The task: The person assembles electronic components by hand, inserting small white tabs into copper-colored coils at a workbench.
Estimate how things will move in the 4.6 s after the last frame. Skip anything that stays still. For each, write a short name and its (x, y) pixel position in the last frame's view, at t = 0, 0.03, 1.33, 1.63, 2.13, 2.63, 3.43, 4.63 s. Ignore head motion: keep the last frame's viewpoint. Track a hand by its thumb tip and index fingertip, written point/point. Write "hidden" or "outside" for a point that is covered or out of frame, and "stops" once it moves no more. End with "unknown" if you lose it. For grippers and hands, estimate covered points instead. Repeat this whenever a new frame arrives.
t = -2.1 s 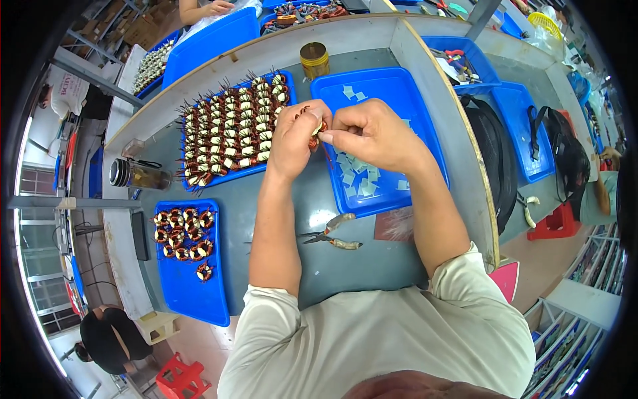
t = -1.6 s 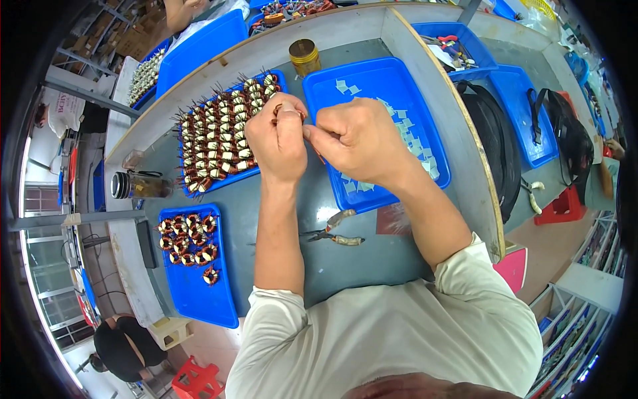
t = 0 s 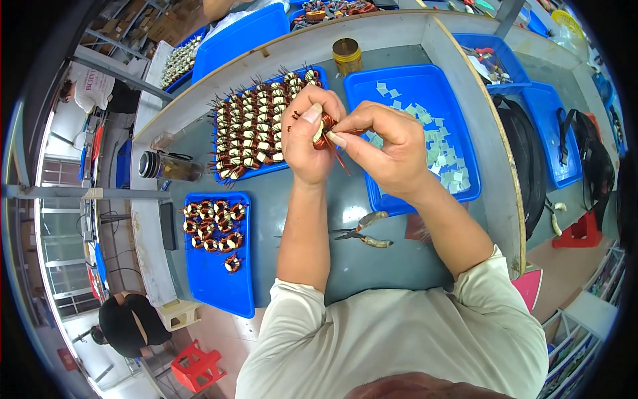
copper-wound ring coil with white core: (323, 132) (324, 133) (319, 97) (341, 96) (355, 90) (330, 93) (335, 97) (352, 101)
left hand: (311, 112)/(332, 115) (313, 112)/(334, 116) (277, 86)/(321, 64) (304, 92)/(339, 55) (359, 116)/(344, 60) (358, 101)/(331, 74) (352, 108)/(339, 74) (376, 117)/(355, 84)
right hand: (341, 140)/(342, 131) (341, 140)/(343, 133) (334, 130)/(333, 102) (339, 120)/(342, 90) (356, 103)/(352, 82) (352, 115)/(356, 81) (355, 125)/(358, 105) (389, 99)/(381, 85)

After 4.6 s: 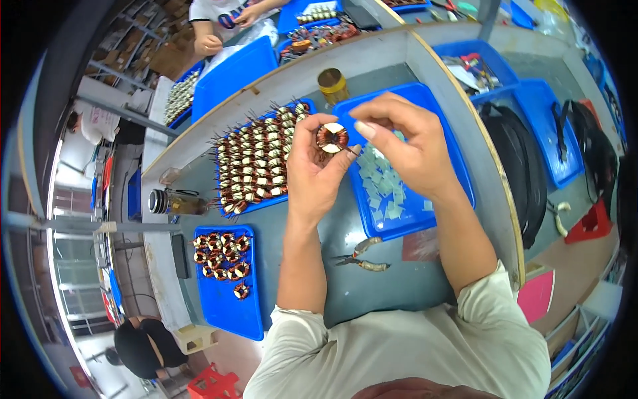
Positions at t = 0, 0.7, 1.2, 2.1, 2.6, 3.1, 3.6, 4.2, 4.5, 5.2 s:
copper-wound ring coil with white core: (332, 138) (326, 137) (320, 136) (328, 138) (329, 136) (325, 142) (342, 137) (297, 134) (264, 139) (271, 137)
left hand: (357, 150)/(334, 120) (348, 145)/(324, 113) (334, 146)/(321, 120) (349, 150)/(331, 124) (350, 141)/(332, 122) (348, 150)/(329, 126) (350, 147)/(343, 123) (323, 138)/(295, 117) (292, 137)/(258, 123) (297, 135)/(264, 121)
right hand: (362, 135)/(355, 120) (346, 148)/(347, 138) (344, 147)/(343, 137) (351, 135)/(347, 130) (350, 137)/(357, 135) (354, 151)/(358, 128) (346, 162)/(340, 146) (385, 162)/(384, 149) (382, 168)/(382, 160) (376, 170)/(375, 165)

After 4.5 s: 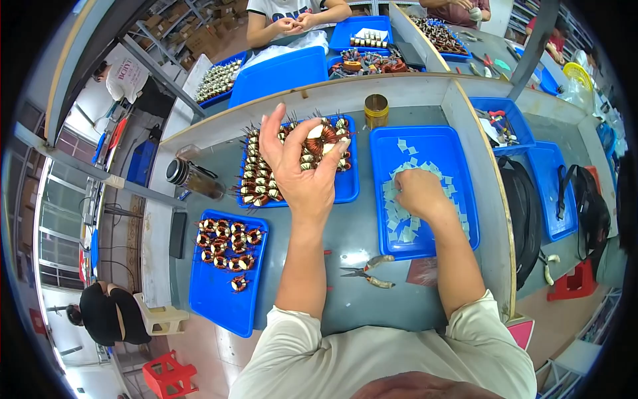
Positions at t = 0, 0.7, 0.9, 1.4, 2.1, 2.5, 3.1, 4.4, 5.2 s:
copper-wound ring coil with white core: (321, 140) (326, 140) (330, 138) (341, 141) (337, 135) (336, 132) (343, 132) (329, 128) (419, 262)
small pale square tab: hidden hidden hidden hidden hidden hidden (398, 170) (354, 185) (448, 238)
left hand: (345, 146)/(321, 123) (348, 145)/(325, 124) (353, 145)/(330, 123) (364, 150)/(341, 129) (357, 142)/(333, 123) (360, 140)/(334, 122) (360, 140)/(340, 122) (334, 126)/(333, 123) (415, 283)/(425, 265)
right hand: (402, 196)/(403, 188) (397, 196)/(396, 192) (396, 195)/(394, 191) (407, 195)/(406, 194) (399, 193)/(397, 182) (398, 190)/(401, 188) (398, 168)/(401, 172) (356, 189)/(355, 185) (448, 240)/(450, 243)

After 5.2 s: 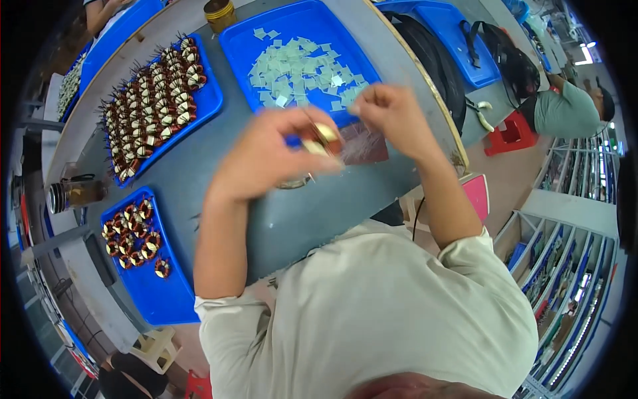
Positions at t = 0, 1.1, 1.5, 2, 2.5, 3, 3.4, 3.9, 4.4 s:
copper-wound ring coil with white core: (322, 140) (354, 200) (353, 202) stops
small pale square tab: (351, 106) (354, 157) (371, 138) (380, 126) (381, 131) (379, 126) (363, 137) (370, 135) (377, 133)
left hand: (329, 168)/(333, 141) (359, 209)/(349, 198) (356, 214)/(347, 201) stops
right hand: (352, 107)/(356, 110) (362, 148)/(364, 149) (377, 137)/(375, 136) (381, 133)/(384, 131) (383, 135)/(383, 135) (382, 130)/(379, 120) (368, 137)/(368, 133) (359, 153)/(360, 149) (380, 132)/(379, 126)

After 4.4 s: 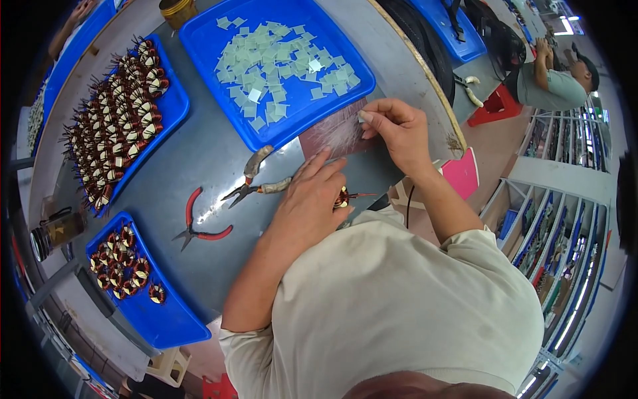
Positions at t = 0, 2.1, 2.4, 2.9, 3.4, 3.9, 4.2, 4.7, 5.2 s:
copper-wound ring coil with white core: (341, 198) (253, 131) (196, 86) (142, 64) (154, 68) (156, 65) (163, 64) (167, 65) (175, 55)
small pale square tab: (362, 117) (346, 118) (298, 102) (158, 46) (154, 57) (157, 55) (160, 56) (167, 58) (180, 44)
left hand: (346, 206)/(338, 188) (278, 137)/(260, 111) (227, 85)/(187, 64) (170, 58)/(126, 47) (172, 65)/(138, 49) (174, 69)/(141, 45) (176, 67)/(147, 41) (176, 73)/(154, 41) (190, 65)/(165, 34)
right hand: (365, 115)/(363, 109) (350, 114)/(347, 116) (305, 102)/(302, 100) (177, 48)/(178, 40) (173, 55)/(175, 51) (175, 63)/(179, 56) (175, 62)/(182, 54) (182, 57)/(186, 56) (195, 43)/(197, 45)

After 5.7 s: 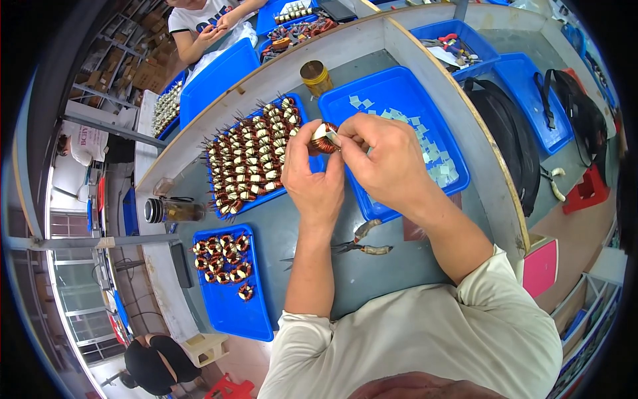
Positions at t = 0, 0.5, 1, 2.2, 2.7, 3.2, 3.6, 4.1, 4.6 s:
copper-wound ring coil with white core: (324, 138) (329, 140) (338, 153) (323, 139) stops
small pale square tab: (331, 136) (335, 137) (346, 150) (330, 143) (322, 145) (330, 146) stops
left hand: (339, 146)/(319, 122) (328, 151)/(324, 123) (339, 166)/(342, 137) (338, 152)/(325, 121) (330, 150)/(314, 122) (338, 151)/(322, 124) (339, 151)/(325, 126) stops
right hand: (346, 138)/(349, 139) (344, 137)/(348, 139) (356, 151)/(361, 146) (337, 143)/(342, 146) (334, 143)/(336, 143) (341, 144)/(346, 146) stops

